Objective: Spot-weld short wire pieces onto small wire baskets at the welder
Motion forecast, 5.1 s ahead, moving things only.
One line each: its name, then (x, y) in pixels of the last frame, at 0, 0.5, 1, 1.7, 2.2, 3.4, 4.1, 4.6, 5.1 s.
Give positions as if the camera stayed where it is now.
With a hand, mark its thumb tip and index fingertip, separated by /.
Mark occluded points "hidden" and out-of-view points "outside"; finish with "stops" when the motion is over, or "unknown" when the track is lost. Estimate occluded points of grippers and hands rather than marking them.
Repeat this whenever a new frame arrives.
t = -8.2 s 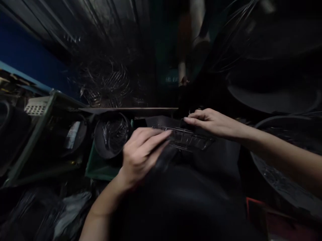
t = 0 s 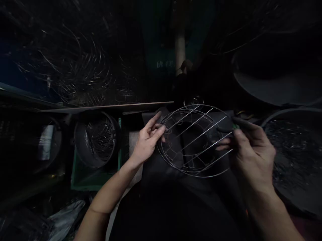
round wire basket: (196, 141) (191, 141) (186, 139) (182, 135) (186, 114) (186, 126) (189, 126) (199, 122) (199, 122)
left hand: (163, 127)/(162, 112) (167, 126)/(170, 118) (161, 128)/(163, 121) (159, 125)/(159, 116) (154, 129)/(150, 117) (178, 128)/(175, 105) (180, 119)/(178, 102) (185, 104)/(190, 99) unknown
right hand: (237, 129)/(238, 118) (222, 128)/(219, 119) (216, 152)/(225, 133) (203, 148)/(215, 131) (211, 128)/(210, 116) (206, 132)/(205, 131) (207, 128)/(205, 128) (220, 125)/(222, 124) (231, 131)/(230, 128)

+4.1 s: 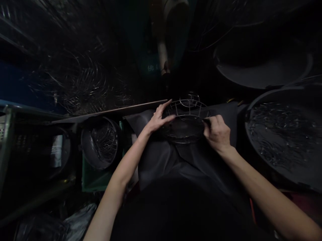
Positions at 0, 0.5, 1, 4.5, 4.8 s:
round wire basket: (186, 122) (196, 117) (197, 117) (188, 125) (183, 120)
left hand: (176, 116)/(173, 100) (180, 101)/(185, 96) unknown
right hand: (204, 121)/(203, 122) (216, 118)/(218, 116) (227, 122)/(227, 119) unknown

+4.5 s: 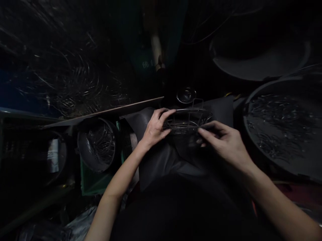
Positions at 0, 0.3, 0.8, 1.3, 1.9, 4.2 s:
round wire basket: (186, 122) (181, 117) (182, 98) (179, 92) (178, 86) (185, 113)
left hand: (171, 127)/(175, 109) (169, 124)/(176, 107) (167, 112)/(173, 95) (163, 106)/(171, 89) (164, 99)/(169, 82) (174, 124)/(169, 102)

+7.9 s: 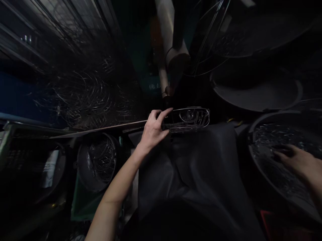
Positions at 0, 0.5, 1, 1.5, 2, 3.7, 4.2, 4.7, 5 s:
round wire basket: (185, 119) (184, 118) (184, 116) (182, 113) (181, 109) (183, 140) (186, 139) (182, 116) (178, 115)
short bent wire piece: hidden hidden hidden hidden hidden hidden hidden (192, 115) (180, 113)
left hand: (164, 128)/(169, 109) (168, 127)/(170, 106) (166, 124)/(174, 107) (168, 122)/(174, 107) (167, 119)/(173, 105) (168, 148)/(163, 126) (171, 146)/(161, 120) (163, 124)/(172, 109) (163, 123)/(172, 110)

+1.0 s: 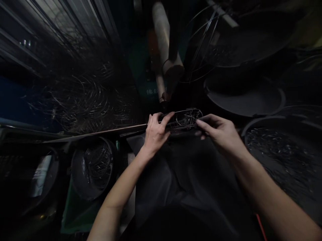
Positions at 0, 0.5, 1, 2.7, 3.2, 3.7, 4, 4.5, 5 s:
round wire basket: (181, 120) (179, 118) (178, 114) (181, 144) (183, 143) (179, 120) (176, 119) (176, 114) (177, 112)
short bent wire piece: hidden hidden hidden hidden hidden (189, 119) (177, 117) (176, 113) (177, 110)
left hand: (164, 128)/(172, 112) (166, 127)/(171, 112) (165, 124)/(171, 109) (166, 152)/(161, 130) (169, 150)/(159, 124) (161, 128)/(170, 114) (161, 128)/(170, 115) (162, 123)/(169, 110) (165, 120)/(171, 106)

